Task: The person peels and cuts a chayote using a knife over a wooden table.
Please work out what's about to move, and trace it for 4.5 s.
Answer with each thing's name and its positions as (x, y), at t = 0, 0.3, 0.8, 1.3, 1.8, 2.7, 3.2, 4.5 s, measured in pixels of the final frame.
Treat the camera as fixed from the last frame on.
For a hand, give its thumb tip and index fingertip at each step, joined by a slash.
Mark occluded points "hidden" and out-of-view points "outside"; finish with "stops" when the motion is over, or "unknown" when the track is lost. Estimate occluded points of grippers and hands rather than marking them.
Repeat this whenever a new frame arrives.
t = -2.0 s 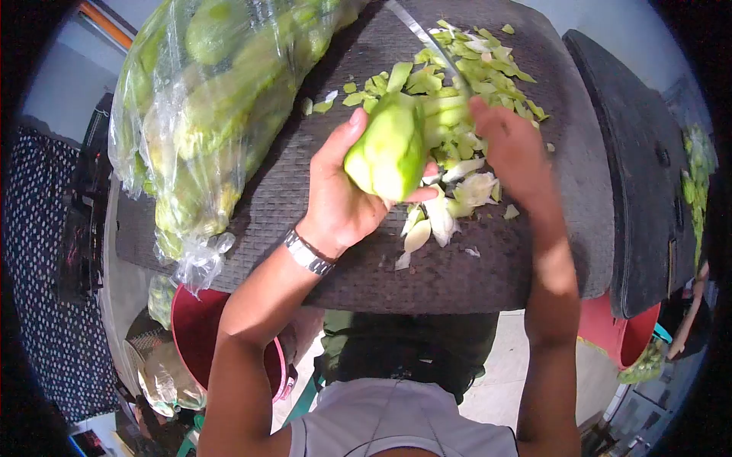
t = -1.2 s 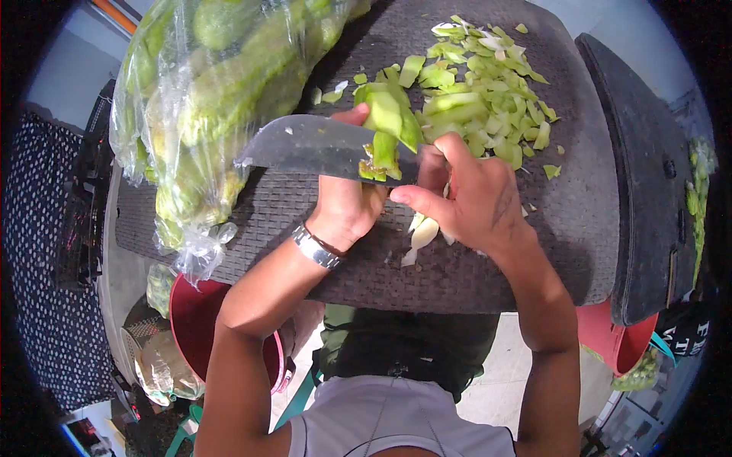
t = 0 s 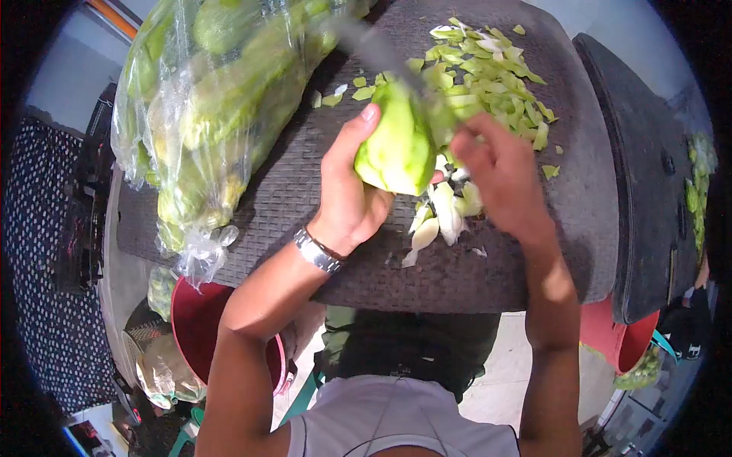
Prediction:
peeled green chayote: (396, 139) (400, 118) (393, 147) (391, 161) (393, 134) (391, 137) (385, 122) (386, 118)
large steel knife with red handle: (406, 75) (353, 154) (391, 86) (386, 112) (452, 62) (396, 79) (353, 162) (353, 139)
left hand: (361, 112)/(399, 106) (350, 113)/(392, 110) (358, 106)/(398, 102) (359, 120)/(404, 115) (378, 111)/(413, 107) (355, 99)/(396, 102) (347, 96)/(405, 110) (335, 107)/(388, 101)
right hand: (444, 140)/(464, 149) (409, 200)/(443, 173) (436, 147)/(464, 155) (425, 163)/(460, 151) (464, 113)/(471, 146) (418, 156)/(453, 144) (387, 212)/(433, 175) (398, 190)/(440, 175)

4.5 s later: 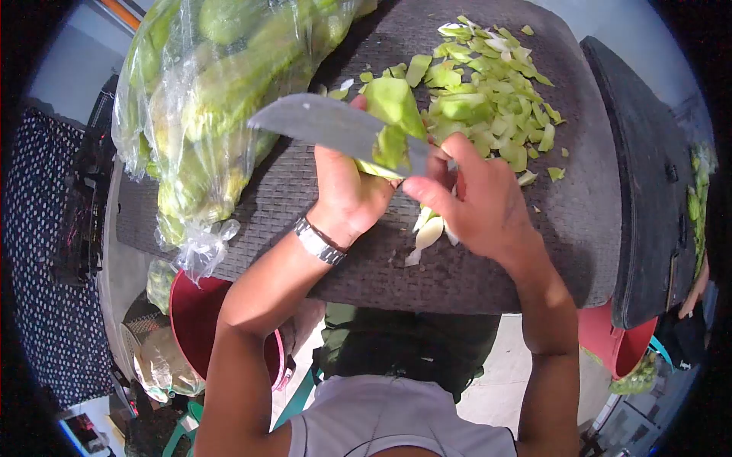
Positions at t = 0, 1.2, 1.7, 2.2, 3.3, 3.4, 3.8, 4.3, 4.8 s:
peeled green chayote: (393, 114) (401, 116) (393, 138) (402, 140) (392, 132) (395, 132) (397, 115) (401, 113) (405, 145)
large steel knife with red handle: (360, 135) (370, 134) (444, 58) (458, 72) (438, 66) (430, 66) (365, 139) (364, 142) (453, 57)
left hand: (342, 102)/(396, 97) (346, 109)/(382, 101) (363, 102)/(400, 98) (383, 106)/(421, 110) (358, 101)/(408, 100) (361, 100)/(405, 98) (344, 109)/(387, 107) (373, 112)/(390, 108) (372, 108)/(426, 108)
right hand: (405, 188)/(447, 173) (420, 182)/(456, 157) (477, 117)/(483, 150) (446, 139)/(476, 137) (453, 134)/(487, 136) (452, 134)/(482, 138) (412, 187)/(455, 166) (415, 195)/(453, 167) (475, 119)/(496, 133)

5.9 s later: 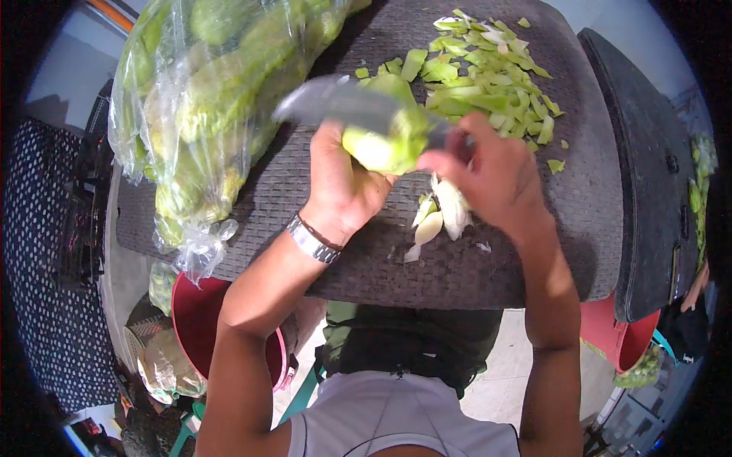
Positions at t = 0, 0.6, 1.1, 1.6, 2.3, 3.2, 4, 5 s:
peeled green chayote: (383, 137) (399, 112) (396, 113) (396, 116) (392, 144) (386, 143) (407, 141) (391, 135)
large steel knife with red handle: (380, 114) (358, 154) (353, 160) (347, 174) (398, 88) (411, 99) (494, 56) (391, 65)
left hand: (345, 97)/(395, 95) (355, 96)/(405, 101) (364, 93)/(416, 107) (361, 90)/(422, 106) (358, 99)/(408, 99) (354, 97)/(405, 98) (372, 95)/(423, 103) (352, 96)/(400, 91)
right hand: (422, 162)/(464, 152) (410, 196)/(452, 165) (401, 199)/(448, 172) (397, 212)/(446, 171) (443, 144)/(478, 138) (452, 138)/(485, 132) (469, 112)/(478, 124) (434, 140)/(469, 148)

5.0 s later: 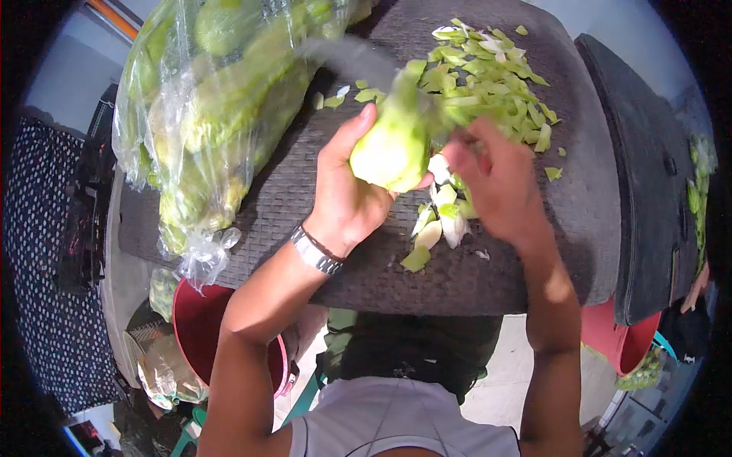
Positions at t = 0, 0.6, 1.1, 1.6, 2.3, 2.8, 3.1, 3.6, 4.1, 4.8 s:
peeled green chayote: (391, 146) (390, 139) (397, 124) (383, 146) (401, 121) (392, 167) (398, 164) (383, 140) (392, 125) (397, 118)
large steel knife with red handle: (391, 78) (450, 60) (356, 173) (385, 99) (363, 140) (377, 112) (401, 109) (368, 120) (351, 174) (361, 113)
left hand: (353, 108)/(400, 103) (350, 104)/(408, 104) (368, 108)/(413, 111) (351, 107)/(397, 104) (355, 119)/(389, 111) (360, 123)/(408, 116) (374, 128)/(416, 122) (349, 105)/(391, 109) (361, 105)/(408, 111) (354, 108)/(401, 108)
right hand: (433, 152)/(467, 159) (475, 108)/(482, 141) (404, 212)/(442, 180) (428, 158)/(464, 155) (421, 188)/(452, 161) (429, 168)/(462, 160) (456, 146)/(486, 145) (418, 177)/(453, 167) (398, 214)/(435, 179) (407, 186)/(448, 168)

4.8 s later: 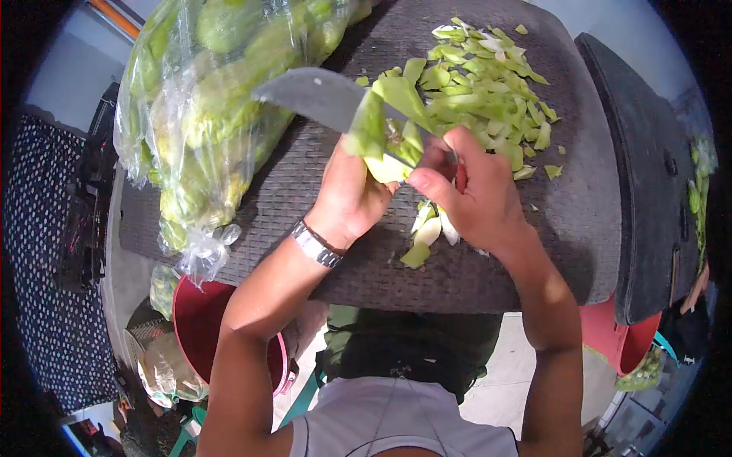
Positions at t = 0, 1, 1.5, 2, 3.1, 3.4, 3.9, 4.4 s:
peeled green chayote: (397, 114) (398, 118) (396, 151) (405, 121) (387, 140) (382, 126) (381, 128) (379, 151)
large steel knife with red handle: (360, 110) (358, 167) (408, 83) (369, 145) (475, 67) (349, 178) (348, 179) (363, 127)
left hand: (354, 104)/(400, 105) (356, 98)/(417, 111) (361, 97)/(420, 119) (356, 100)/(405, 109) (358, 99)/(403, 110) (353, 96)/(412, 108) (353, 100)/(403, 108) (335, 109)/(380, 108)
right hand: (406, 181)/(447, 164) (413, 208)/(448, 175) (453, 143)/(486, 138) (418, 188)/(452, 164) (476, 119)/(464, 127) (394, 224)/(431, 184) (393, 223)/(428, 178) (411, 183)/(446, 157)

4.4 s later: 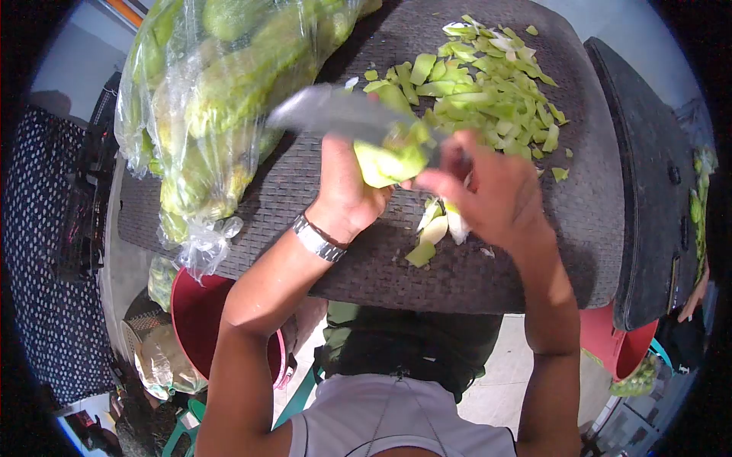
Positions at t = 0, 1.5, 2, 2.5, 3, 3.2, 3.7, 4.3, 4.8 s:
peeled green chayote: (389, 146) (392, 131) (394, 144) (400, 138) (400, 156) (405, 143) (400, 116) (394, 116) (391, 126)
large steel knife with red handle: (373, 121) (366, 115) (391, 96) (377, 126) (392, 117) (441, 66) (366, 138) (362, 161) (434, 59)
left hand: (344, 102)/(390, 103) (341, 101)/(387, 98) (356, 103)/(403, 105) (353, 110)/(415, 115) (355, 112)/(417, 113) (368, 104)/(437, 114) (365, 98)/(407, 102) (362, 94)/(416, 104) (364, 98)/(415, 99)
right hand: (421, 181)/(457, 156) (421, 181)/(451, 162) (439, 156)/(470, 145) (433, 181)/(455, 151) (446, 173)/(475, 139) (482, 126)/(496, 118) (423, 192)/(445, 159) (408, 206)/(435, 158) (459, 130)/(486, 132)

